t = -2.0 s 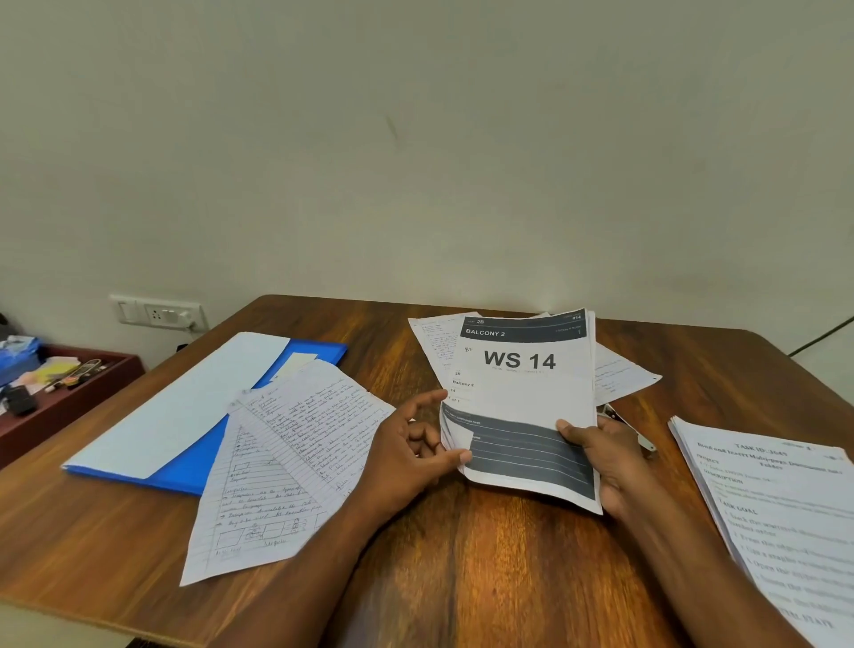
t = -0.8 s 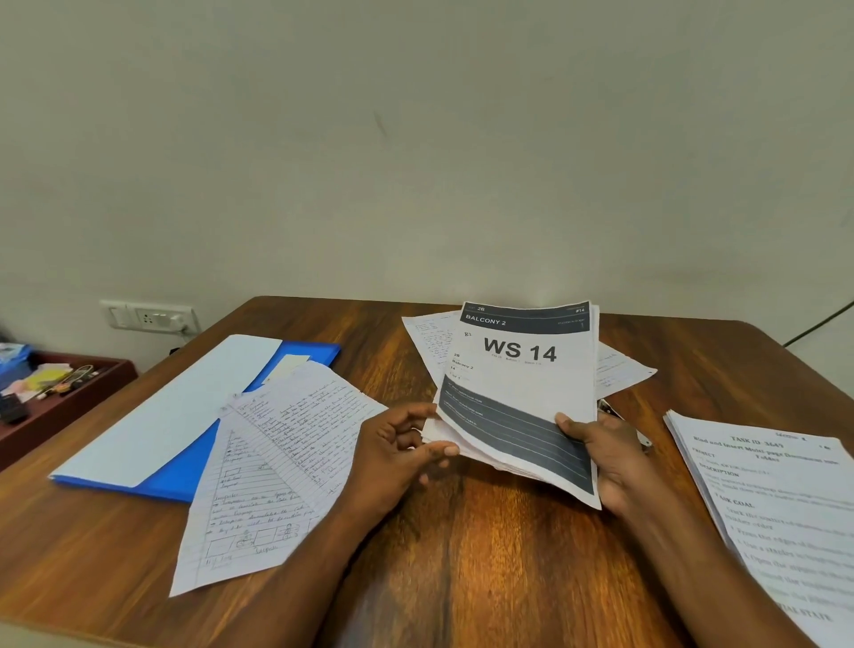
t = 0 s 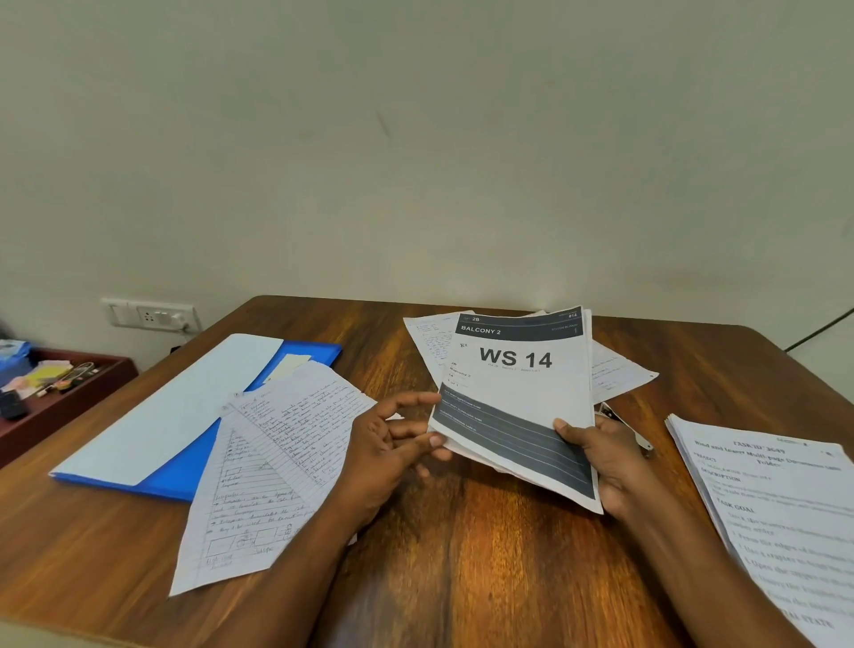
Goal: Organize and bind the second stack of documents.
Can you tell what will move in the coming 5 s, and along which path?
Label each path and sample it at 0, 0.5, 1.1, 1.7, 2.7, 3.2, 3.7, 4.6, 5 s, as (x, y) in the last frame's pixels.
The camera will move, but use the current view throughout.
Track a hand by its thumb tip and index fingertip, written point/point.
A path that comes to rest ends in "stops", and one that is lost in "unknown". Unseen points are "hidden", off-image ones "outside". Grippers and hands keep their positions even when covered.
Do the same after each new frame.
printed WS 14 document stack: (516, 401) (518, 399) (511, 382) (518, 342) (511, 368) (511, 404) (521, 389) (510, 395) (485, 387)
left hand: (441, 435)/(433, 395) (419, 434)/(434, 413) (440, 440)/(431, 411) (466, 367)/(429, 343) (440, 403)/(427, 379) (399, 361)/(416, 344) (412, 340)/(385, 315) (424, 408)/(393, 392) (416, 418)/(390, 402)
right hand: (551, 423)/(556, 420) (555, 421)/(559, 419) (557, 399)/(557, 395) (541, 353)/(578, 342) (527, 408)/(543, 390) (610, 379)/(589, 349) (592, 388)/(582, 357) (565, 405)/(589, 389) (564, 426)/(574, 410)

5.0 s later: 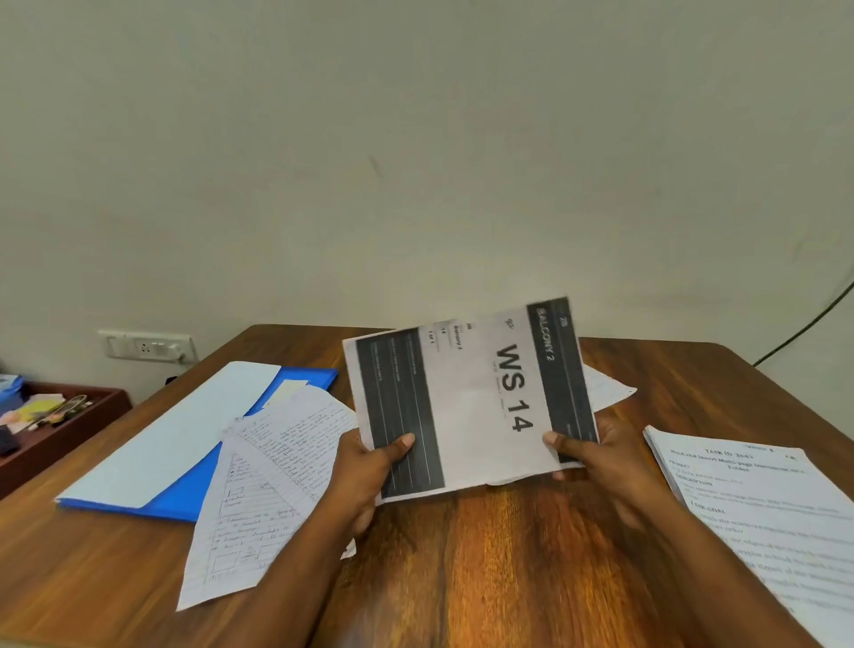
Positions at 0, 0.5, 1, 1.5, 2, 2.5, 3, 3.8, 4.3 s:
printed WS 14 document stack: (472, 404) (468, 422) (461, 491) (456, 508) (461, 513) stops
small metal stapler: (613, 447) (613, 447) (613, 447) (613, 447) (598, 435) (584, 425) (536, 423) (528, 424) (525, 426)
left hand: (410, 433)/(385, 420) (429, 479)/(409, 454) (430, 439)/(382, 376) (498, 415)/(497, 414) (497, 423)/(496, 426) (496, 426)/(498, 427) (496, 426)/(496, 426) (497, 427)/(499, 423) (511, 439)/(505, 405)
right hand: (546, 437)/(556, 423) (564, 416)/(562, 406) (542, 441)/(528, 437) (506, 448)/(493, 453) (529, 423)/(547, 423) (578, 440)/(586, 434) (534, 438)/(532, 427) (522, 440)/(520, 426) (522, 440)/(518, 426)

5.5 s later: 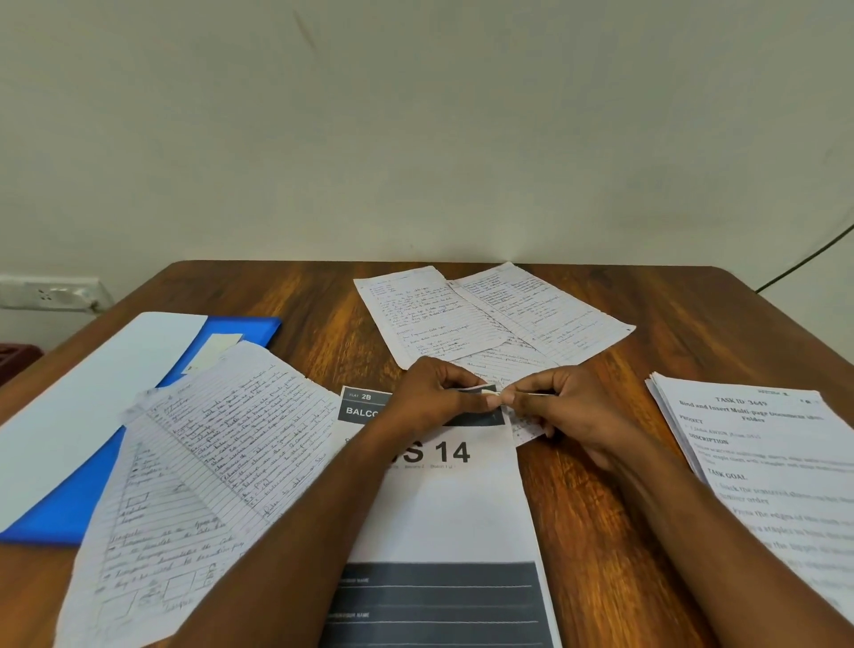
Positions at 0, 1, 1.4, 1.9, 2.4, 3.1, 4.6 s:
printed WS 14 document stack: (434, 505) (427, 499) (430, 518) (429, 519) (475, 505) (588, 471) (791, 502)
small metal stapler: (518, 395) (524, 401) (598, 415) (636, 448) stops
left hand: (497, 399)/(490, 391) (473, 411)/(473, 382) (474, 398)/(472, 399) (483, 395)/(481, 399) (471, 387)/(449, 356) (506, 451)/(513, 442) (762, 500)/(721, 460)
right hand: (502, 395)/(503, 393) (508, 404)/(512, 393) (570, 412)/(585, 397) (513, 455)/(532, 438) (550, 444)/(543, 441) (694, 400)/(690, 398) outside

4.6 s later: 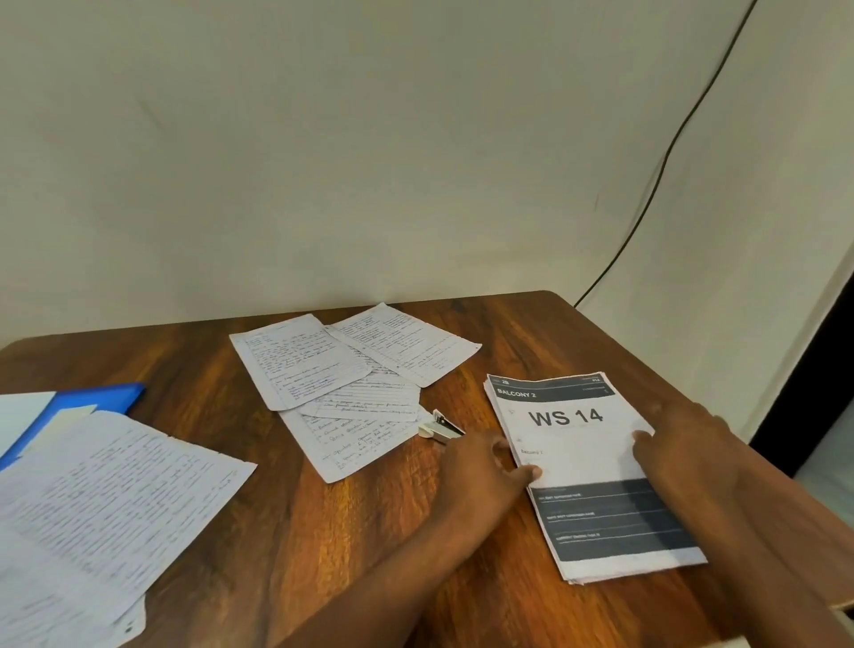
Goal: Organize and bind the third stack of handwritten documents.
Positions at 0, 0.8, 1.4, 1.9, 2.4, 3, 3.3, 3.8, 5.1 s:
printed WS 14 document stack: (582, 461) (538, 418) stops
handwritten lined sheet with diagram: (47, 601) (47, 601) (47, 601) outside (60, 592) (69, 595) (90, 559) (98, 483) (98, 483)
handwritten lined sheet: (113, 501) (113, 501) (149, 486) (197, 490) (255, 520) (263, 524) (289, 555) hidden hidden
handwritten lined sheet: (296, 361) (296, 361) (276, 380) (279, 405) (292, 414) (307, 434) (322, 441) (286, 472) (290, 468)
handwritten lined sheet: (404, 342) (404, 342) (404, 342) (404, 342) (382, 375) (362, 374) (370, 369) (345, 340) (345, 340)
handwritten lined sheet: (350, 430) (351, 423) (367, 411) (383, 432) (394, 439) (401, 443) (411, 437) (395, 430) (387, 450)
left hand: (539, 460)/(517, 437) (276, 400)/(227, 369) (277, 450)/(245, 417) (172, 516)/(74, 492) (269, 549)/(193, 495) (233, 499)/(198, 482) (260, 447)/(219, 418) (261, 413)/(226, 386) (265, 419)/(179, 373)
right hand: (637, 434)/(651, 427) (298, 420)/(317, 392) (278, 460)/(291, 418) (282, 509)/(292, 447) (276, 505)/(310, 456) (258, 528)/(299, 507) (272, 448)/(291, 409) (244, 467)/(266, 443) (336, 401)/(364, 368)

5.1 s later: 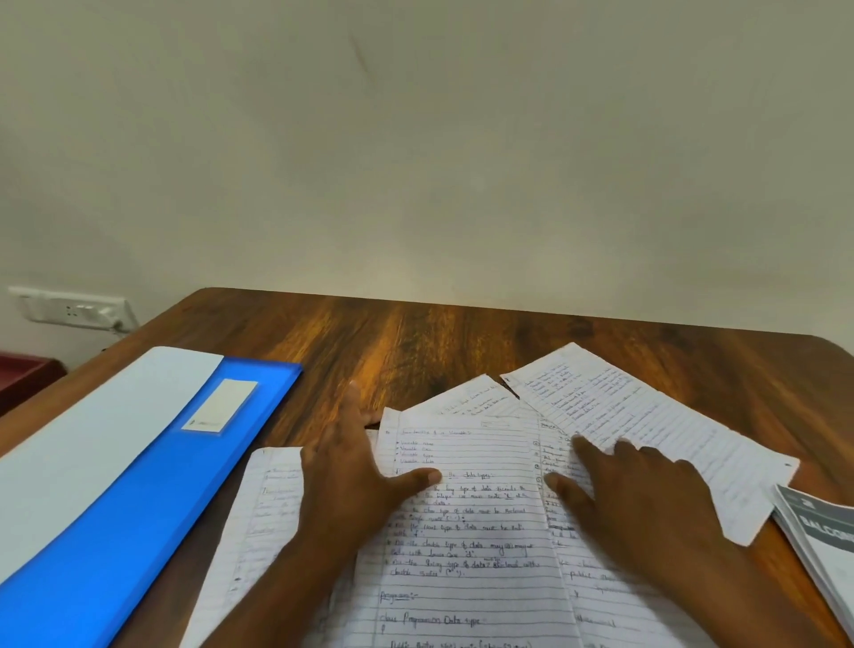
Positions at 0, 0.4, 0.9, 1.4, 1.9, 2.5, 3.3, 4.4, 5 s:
handwritten lined sheet with diagram: (254, 534) (254, 534) (254, 534) (254, 534) (254, 534) (254, 534) (292, 520) outside hidden
handwritten lined sheet: (460, 534) (462, 529) (452, 537) (445, 522) (443, 503) (447, 509) (429, 569) (514, 636) (553, 571)
handwritten lined sheet: (654, 428) (654, 428) (654, 428) (733, 407) (761, 400) (695, 400) (498, 589) hidden outside
handwritten lined sheet: (621, 575) (618, 572) (636, 549) (634, 535) (636, 536) (624, 534) (617, 488) outside hidden
left hand: (445, 467)/(349, 374) (444, 466)/(347, 374) (443, 469)/(343, 376) (432, 469)/(344, 375) (431, 469)/(351, 377) (429, 468)/(345, 380) (364, 529)/(265, 448) (391, 561)/(325, 477) (518, 525)/(475, 455)
right hand: (542, 467)/(572, 418) (542, 466)/(572, 419) (590, 446)/(618, 413) (649, 440)/(669, 417) (690, 440)/(698, 408) (675, 444)/(653, 415) outside/(425, 537) outside outside/(618, 554)

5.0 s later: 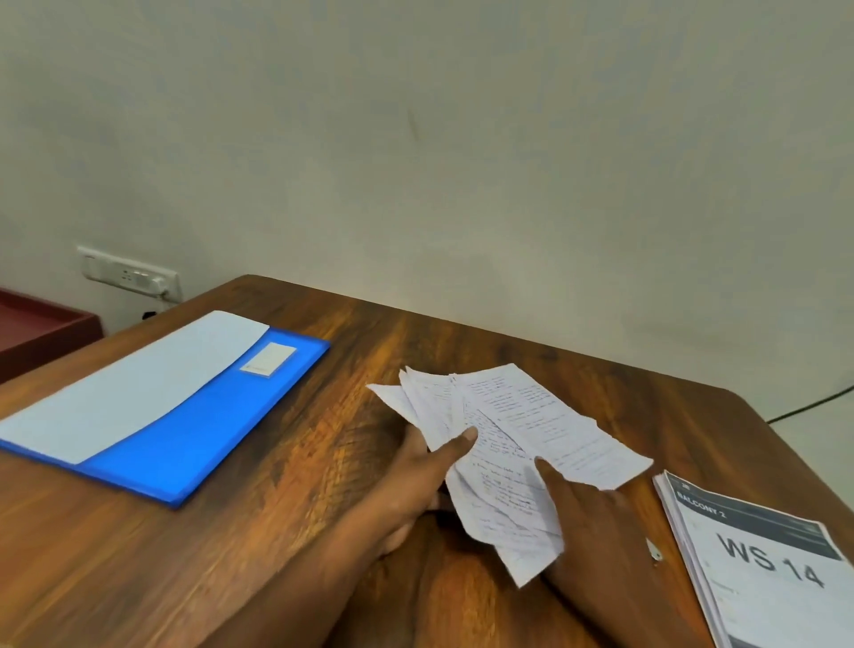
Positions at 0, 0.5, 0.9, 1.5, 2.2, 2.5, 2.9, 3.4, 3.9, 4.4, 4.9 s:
handwritten lined sheet: (496, 474) (469, 428) (453, 470) (300, 490) hidden hidden hidden hidden hidden hidden hidden
handwritten lined sheet: (554, 428) (544, 363) (531, 447) (390, 470) (384, 483) (386, 488) (389, 495) (394, 487) (420, 490) (458, 458) (422, 456)
handwritten sheet with two columns: hidden hidden hidden (527, 433) (546, 403) (590, 427) (584, 439) (537, 413) (546, 379) stops
left hand: (479, 429)/(458, 400) (453, 413)/(393, 384) (429, 431)/(390, 406) (288, 418)/(295, 380) (344, 417)/(341, 373) (391, 427)/(359, 420) (386, 436)/(341, 423) (390, 432)/(350, 403) (415, 439)/(359, 394) (411, 421)/(389, 372) (398, 414)/(391, 391)
right hand: (542, 564)/(540, 478) (576, 419)/(580, 413) (524, 520)/(525, 490) (453, 484)/(466, 513) (586, 427)/(593, 421) (638, 448)/(650, 438) (629, 459)/(648, 452) (583, 439)/(648, 397) (467, 432)/(491, 400) (518, 413)/(518, 399) (478, 415)/(479, 402)

